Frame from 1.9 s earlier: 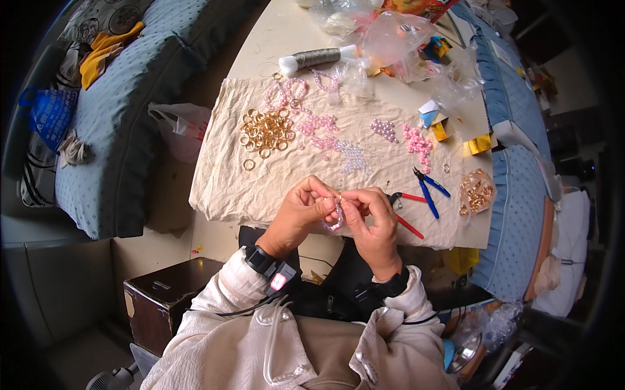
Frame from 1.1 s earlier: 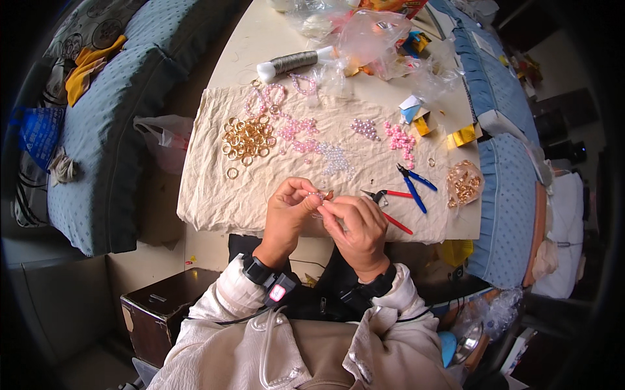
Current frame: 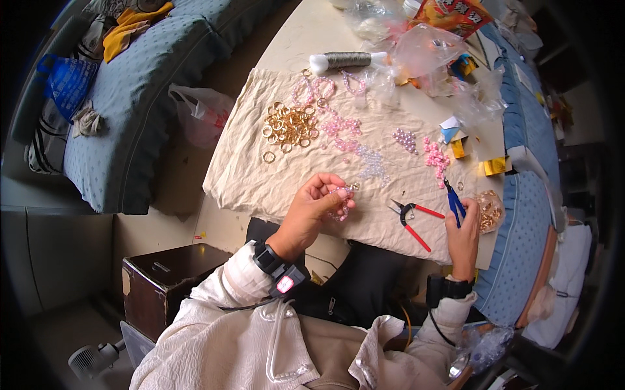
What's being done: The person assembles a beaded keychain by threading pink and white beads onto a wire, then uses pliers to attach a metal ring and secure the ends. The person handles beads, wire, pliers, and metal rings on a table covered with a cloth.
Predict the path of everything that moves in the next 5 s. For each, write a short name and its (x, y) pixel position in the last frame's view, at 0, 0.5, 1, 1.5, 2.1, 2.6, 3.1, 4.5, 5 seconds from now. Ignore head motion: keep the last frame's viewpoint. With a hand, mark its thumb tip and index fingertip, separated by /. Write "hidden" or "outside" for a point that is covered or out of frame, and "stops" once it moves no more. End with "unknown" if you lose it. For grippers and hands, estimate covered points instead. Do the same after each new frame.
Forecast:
blue-handled wire cutters: (454, 200) (377, 209) (374, 208) (388, 195) (363, 205) (370, 199) (365, 203) (380, 206) (387, 205)
left hand: (341, 191)/(342, 184) (343, 192)/(341, 185) (347, 197)/(343, 191) (349, 200)/(345, 193) (349, 207)/(344, 189) (351, 203)/(349, 190) (346, 199)/(349, 196) (351, 213)/(350, 211) (355, 212)/(348, 210)
right hand: (447, 215)/(460, 198) (388, 225)/(384, 190) (392, 227)/(381, 192) (390, 214)/(393, 188) (362, 205)/(363, 190) (357, 204)/(358, 194) (352, 204)/(358, 192) (390, 211)/(381, 189) (394, 207)/(386, 194)

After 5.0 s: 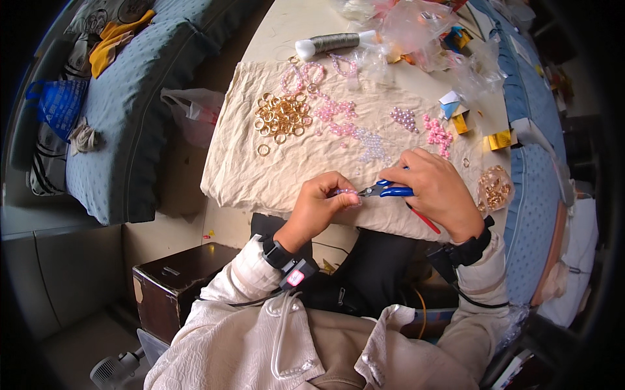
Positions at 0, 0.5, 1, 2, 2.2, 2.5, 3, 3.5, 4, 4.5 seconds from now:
right hand: (398, 190)/(388, 177) (389, 190)/(387, 182) (391, 189)/(388, 179) (394, 181)/(391, 177) (392, 179)/(392, 177) (382, 192)/(386, 185) (387, 193)/(388, 181) (390, 192)/(390, 183) (388, 192)/(392, 183) (398, 202)/(397, 190)

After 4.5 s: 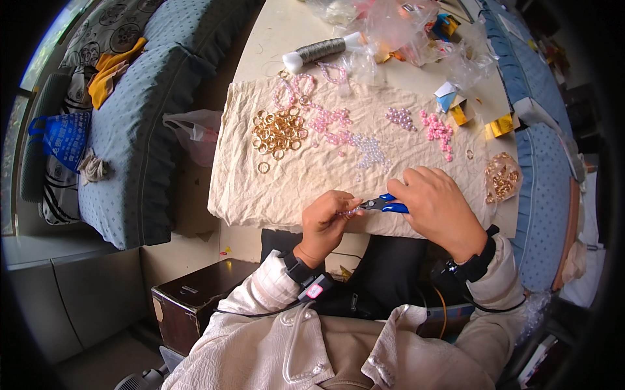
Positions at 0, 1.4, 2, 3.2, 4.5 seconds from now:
pink and white beaded keychain loop: (350, 212) (355, 215) (355, 215) (355, 212) (325, 72)
blue-handled wire cutters: (388, 204) (389, 208) (389, 210) (408, 187) (463, 169)
left hand: (354, 208)/(356, 204) (357, 209)/(357, 207) (359, 214)/(356, 212) (358, 211)/(357, 205) (313, 159)/(313, 145)
right hand: (402, 205)/(399, 193) (400, 212)/(400, 196) (399, 214)/(400, 199) (410, 197)/(418, 181) (436, 194)/(445, 182)

